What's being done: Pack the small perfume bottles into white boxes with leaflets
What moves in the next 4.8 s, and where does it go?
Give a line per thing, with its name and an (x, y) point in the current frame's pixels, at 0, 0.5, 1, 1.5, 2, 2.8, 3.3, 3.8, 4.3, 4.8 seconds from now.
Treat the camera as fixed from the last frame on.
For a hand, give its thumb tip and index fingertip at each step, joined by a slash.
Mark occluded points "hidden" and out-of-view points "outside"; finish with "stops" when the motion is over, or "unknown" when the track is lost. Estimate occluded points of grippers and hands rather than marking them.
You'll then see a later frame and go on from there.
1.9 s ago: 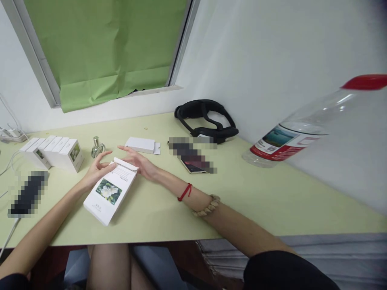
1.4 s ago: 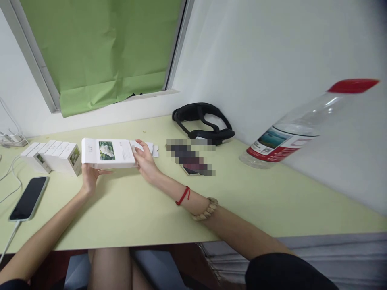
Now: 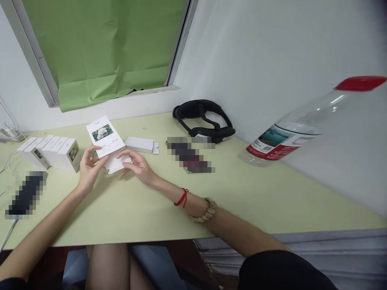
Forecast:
white perfume box with flower picture: (106, 140) (104, 141) (106, 139) (107, 141) (107, 140) (104, 139) (103, 143) (102, 145) (106, 149) (107, 156)
left hand: (109, 158)/(102, 151) (105, 155)/(104, 153) (118, 168)/(111, 157) (116, 167)/(109, 156) (116, 167)/(110, 156) (104, 156)/(88, 143) (108, 156)/(98, 143) (121, 170)/(98, 146) (121, 175)/(85, 139) (106, 162)/(86, 139)
right hand: (120, 164)/(117, 159) (121, 163)/(121, 160) (124, 157)/(130, 152) (121, 157)/(119, 140) (119, 162)/(119, 137) (125, 154)/(117, 137) (125, 156)/(116, 140) (120, 157)/(114, 144) (118, 164)/(112, 150) (121, 166)/(115, 163)

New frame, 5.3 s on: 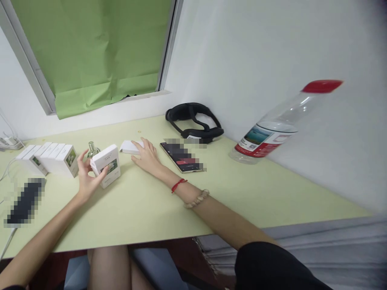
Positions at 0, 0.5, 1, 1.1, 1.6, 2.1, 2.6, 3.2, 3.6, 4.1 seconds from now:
white perfume box with flower picture: (107, 166) (108, 164) (114, 168) (113, 168) (97, 158) (98, 161) (104, 160) (107, 154) stops
plain white cardboard insert: (133, 147) (128, 156) (124, 158) (123, 159) (120, 160) (126, 155) (133, 153) stops
left hand: (108, 167)/(89, 150) (113, 172)/(104, 162) (110, 169)/(108, 167) (110, 169)/(105, 166) (109, 168)/(88, 161) (98, 164)/(87, 154) (93, 158)/(81, 146) (111, 177)/(109, 158) (105, 169)/(97, 148) (104, 165)/(93, 147)
right hand: (132, 156)/(131, 143) (125, 157)/(123, 152) (114, 168)/(114, 155) (118, 161)/(116, 150) (120, 170)/(120, 151) (127, 161)/(128, 148) (119, 175)/(115, 145) (116, 175)/(108, 158) (118, 173)/(110, 153) (118, 176)/(109, 150)

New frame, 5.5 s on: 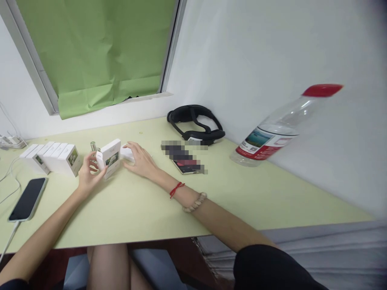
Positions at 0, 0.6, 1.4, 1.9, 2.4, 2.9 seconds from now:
white perfume box with flower picture: (109, 159) (127, 174) (129, 179) (119, 166) (129, 175) (121, 168)
plain white cardboard insert: (127, 154) (130, 152) (133, 151) (130, 151) (131, 147) (135, 145)
left hand: (107, 167)/(95, 153) (110, 176)/(110, 166) (109, 175)/(116, 174) (106, 173)/(115, 166) (122, 193)/(124, 173) (117, 183)/(116, 167)
right hand: (124, 163)/(123, 149) (132, 159)/(133, 146) (122, 157)/(117, 152) (132, 159)/(136, 145) (134, 151)/(135, 141) (139, 150)/(138, 141)

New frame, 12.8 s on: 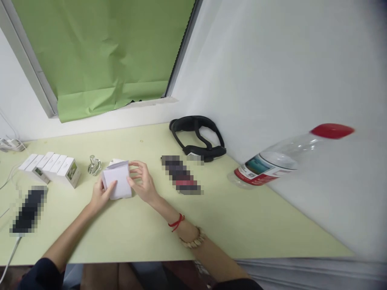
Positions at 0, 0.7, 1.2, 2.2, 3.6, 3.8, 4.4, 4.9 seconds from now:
plain white cardboard insert: (117, 180) (121, 195) (122, 197) stops
left hand: (114, 180)/(112, 176) (103, 183)/(119, 179) (105, 186)/(107, 182) (106, 185)/(114, 188) (108, 185)/(112, 190) stops
right hand: (125, 178)/(129, 164) (125, 180)/(123, 177) (128, 179)/(125, 183) stops

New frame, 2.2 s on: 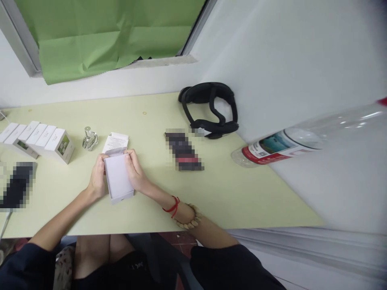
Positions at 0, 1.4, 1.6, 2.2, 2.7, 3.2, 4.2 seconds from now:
left hand: (101, 162)/(110, 165) (104, 162)/(108, 167) (104, 164)/(109, 164) (103, 163)/(108, 167) (105, 165)/(108, 165) (107, 167)/(108, 152) (104, 161)/(108, 156)
right hand: (127, 155)/(122, 158) (128, 153)/(122, 156) (128, 153)/(122, 157) (129, 153)/(123, 157) (128, 154)/(122, 157) (128, 155)/(120, 150) (123, 159)/(120, 153)

